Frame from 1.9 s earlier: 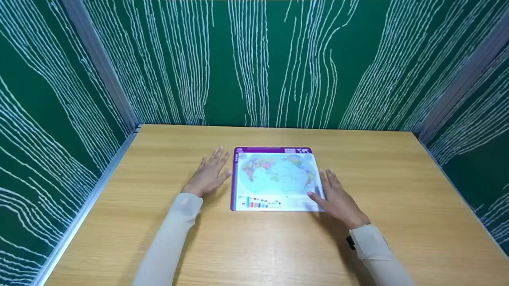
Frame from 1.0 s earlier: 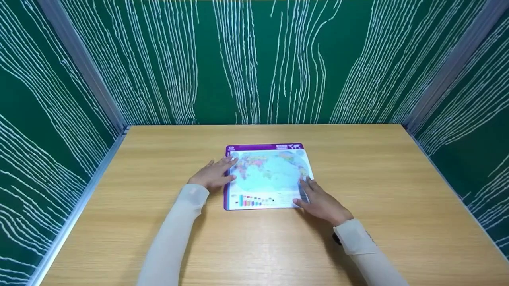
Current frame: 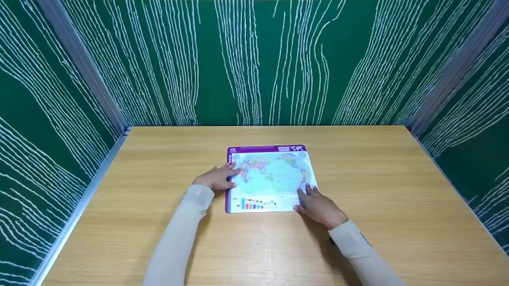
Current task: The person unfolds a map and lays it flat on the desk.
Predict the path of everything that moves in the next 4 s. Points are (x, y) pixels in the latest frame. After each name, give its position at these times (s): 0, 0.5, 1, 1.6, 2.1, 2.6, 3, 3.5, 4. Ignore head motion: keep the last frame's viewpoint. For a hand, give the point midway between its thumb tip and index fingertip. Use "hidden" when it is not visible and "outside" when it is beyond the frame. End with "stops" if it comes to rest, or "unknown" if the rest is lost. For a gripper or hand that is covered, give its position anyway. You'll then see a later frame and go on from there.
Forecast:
right hand: (307, 196) (307, 196) (308, 195) (311, 192) (313, 189) (314, 187) (314, 185) (313, 183) (315, 181)

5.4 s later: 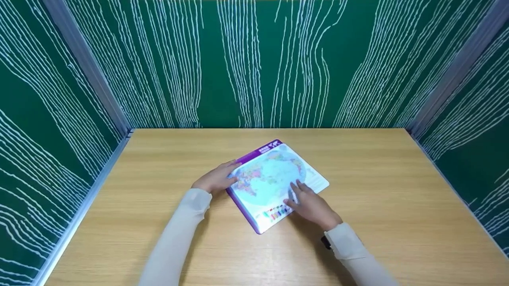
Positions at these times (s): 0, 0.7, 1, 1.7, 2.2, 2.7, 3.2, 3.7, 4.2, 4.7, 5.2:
left hand: (251, 169) (253, 171) (252, 173) (252, 175) (251, 177) (250, 180) (251, 182) (252, 187) (254, 192) stops
right hand: (298, 190) (287, 202) (283, 206) (284, 207) (286, 207) (289, 206) (292, 203) (296, 199) (299, 196) stops

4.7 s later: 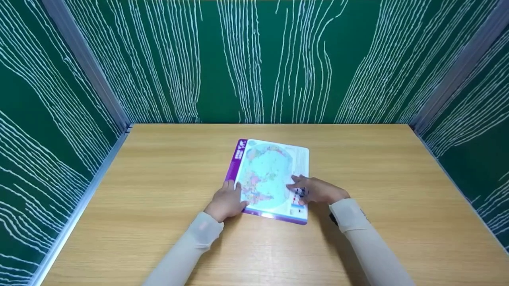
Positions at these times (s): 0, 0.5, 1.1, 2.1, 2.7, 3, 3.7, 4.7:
left hand: (254, 190) (254, 189) (246, 179) (245, 179) stops
right hand: (302, 193) (302, 193) (301, 190) (291, 208) (293, 205) (294, 204) (296, 203) (274, 191)

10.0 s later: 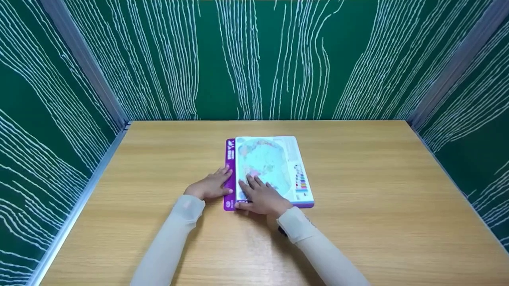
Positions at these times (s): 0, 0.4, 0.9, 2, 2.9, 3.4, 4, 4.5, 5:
folding world map with purple border: (265, 172) (266, 171) (268, 169) (273, 167) (274, 164) (273, 163) stops

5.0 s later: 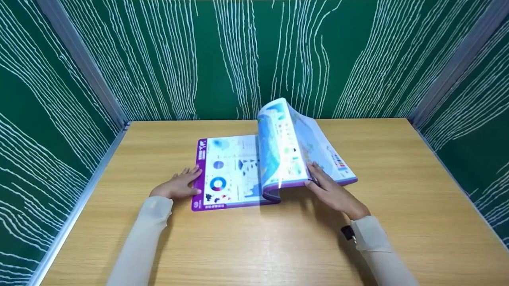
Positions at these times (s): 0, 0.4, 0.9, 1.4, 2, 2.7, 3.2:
left hand: (212, 178) (208, 178) (201, 177) (195, 174) (186, 173) (182, 174) (182, 173)

